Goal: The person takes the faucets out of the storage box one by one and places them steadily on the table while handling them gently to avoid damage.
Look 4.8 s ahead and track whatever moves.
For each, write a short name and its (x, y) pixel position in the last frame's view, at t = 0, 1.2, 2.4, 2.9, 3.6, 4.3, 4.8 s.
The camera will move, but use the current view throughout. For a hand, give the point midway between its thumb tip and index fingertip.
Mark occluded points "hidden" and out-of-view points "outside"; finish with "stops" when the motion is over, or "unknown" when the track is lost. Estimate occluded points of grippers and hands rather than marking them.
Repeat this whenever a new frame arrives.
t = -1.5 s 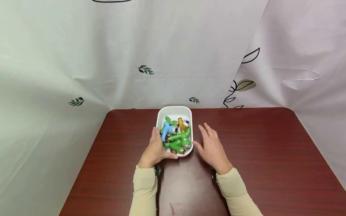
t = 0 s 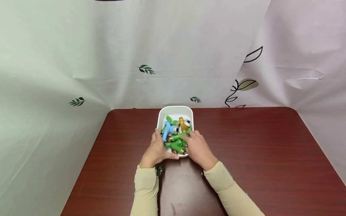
green faucet: (183, 136) (181, 135) (183, 136) (184, 134) (189, 130) (196, 124) (205, 119)
right hand: (181, 143) (181, 142) (184, 139) (185, 135) (192, 131) (201, 126) (210, 123)

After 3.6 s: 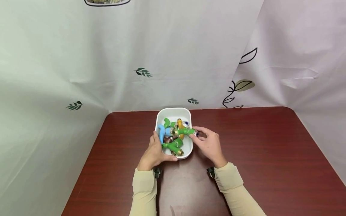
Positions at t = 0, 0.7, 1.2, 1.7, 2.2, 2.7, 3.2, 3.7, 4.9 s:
green faucet: (187, 131) (194, 125) (203, 120) (206, 121) (207, 123) (206, 126) (205, 129) (204, 131) (202, 132)
right hand: (189, 133) (198, 127) (207, 124) (211, 124) (211, 126) (209, 129) (208, 132) stops

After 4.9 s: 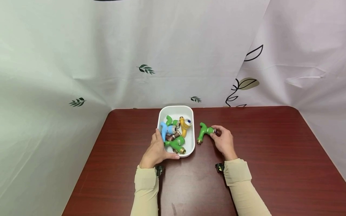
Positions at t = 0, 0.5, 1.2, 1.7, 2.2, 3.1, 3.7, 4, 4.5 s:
right hand: (210, 131) (211, 128) (211, 126) (210, 125) (203, 128) (186, 139) (181, 145) (180, 147) (178, 150)

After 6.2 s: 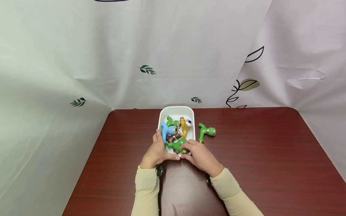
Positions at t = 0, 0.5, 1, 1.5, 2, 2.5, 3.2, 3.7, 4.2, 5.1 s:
green faucet: (177, 145) (177, 144) (177, 144) (177, 143) (179, 140) (182, 138) (188, 133) (192, 128) (197, 125) (206, 122)
right hand: (177, 155) (179, 153) (180, 151) (181, 149) (184, 146) (186, 143) (194, 138) (197, 134) (202, 131) (211, 127)

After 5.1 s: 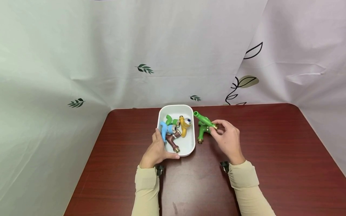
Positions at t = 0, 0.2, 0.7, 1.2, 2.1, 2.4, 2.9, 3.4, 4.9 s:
green faucet: (205, 121) (207, 120) (211, 120) (215, 120) (218, 121) (220, 122) (220, 123) stops
right hand: (210, 126) (212, 125) (215, 125) (219, 126) (222, 127) (223, 128) (223, 129) (223, 130) (221, 135)

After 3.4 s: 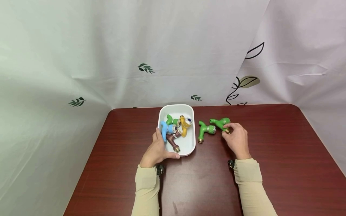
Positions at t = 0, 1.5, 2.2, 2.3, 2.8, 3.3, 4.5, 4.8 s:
right hand: (223, 130) (221, 135) (221, 136) (221, 136) (222, 129) (217, 127) (212, 126) (208, 126)

